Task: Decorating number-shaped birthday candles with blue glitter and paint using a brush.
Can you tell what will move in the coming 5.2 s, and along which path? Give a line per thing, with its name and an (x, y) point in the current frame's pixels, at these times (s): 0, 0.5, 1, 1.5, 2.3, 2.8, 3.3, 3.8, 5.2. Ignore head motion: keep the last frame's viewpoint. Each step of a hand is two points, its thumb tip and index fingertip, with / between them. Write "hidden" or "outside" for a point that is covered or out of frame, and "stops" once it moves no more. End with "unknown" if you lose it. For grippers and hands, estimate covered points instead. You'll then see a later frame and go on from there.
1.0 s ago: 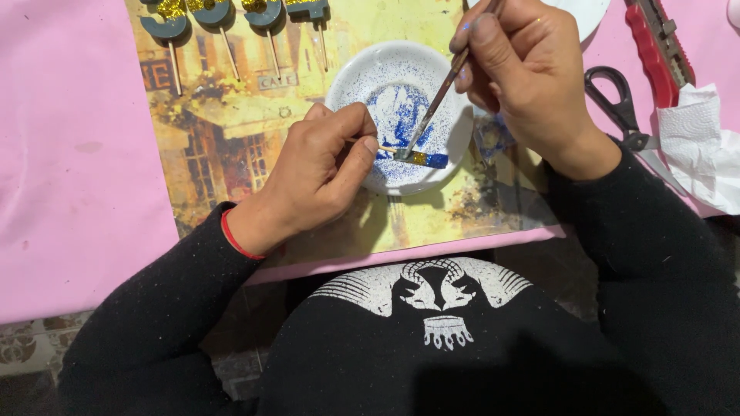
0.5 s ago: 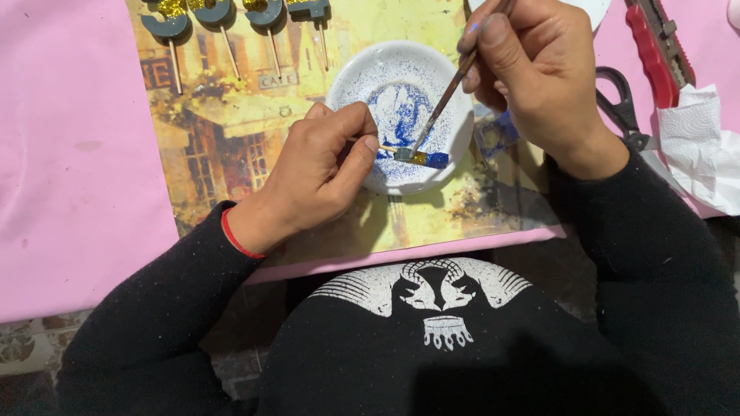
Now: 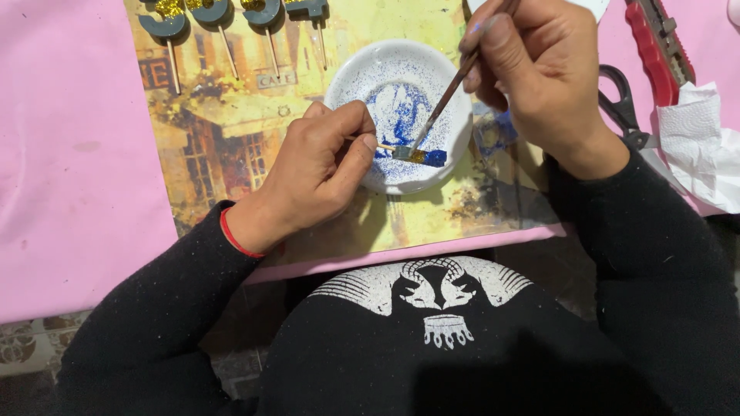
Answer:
glittered number 1 candle: (416, 155) (416, 156) (415, 155) (415, 157) (415, 156) (415, 154) (416, 152) (413, 149) (404, 129)
thin brown paintbrush: (462, 72) (463, 70) (462, 69) (454, 69) (453, 65) (457, 62) (465, 66) outside outside
left hand: (370, 138)/(359, 156) (370, 139)/(359, 157) (369, 138)/(358, 157) (369, 139)/(359, 157) (369, 138)/(358, 156) (369, 135)/(358, 156) (370, 135)/(357, 156) (367, 132)/(353, 156) (351, 112)/(343, 139)
right hand: (487, 22)/(465, 45) (490, 16)/(467, 41) (486, 18)/(465, 42) (478, 18)/(458, 41) (477, 10)/(458, 35) (483, 6)/(463, 34) (494, 16)/(470, 38) outside (638, 10)/outside

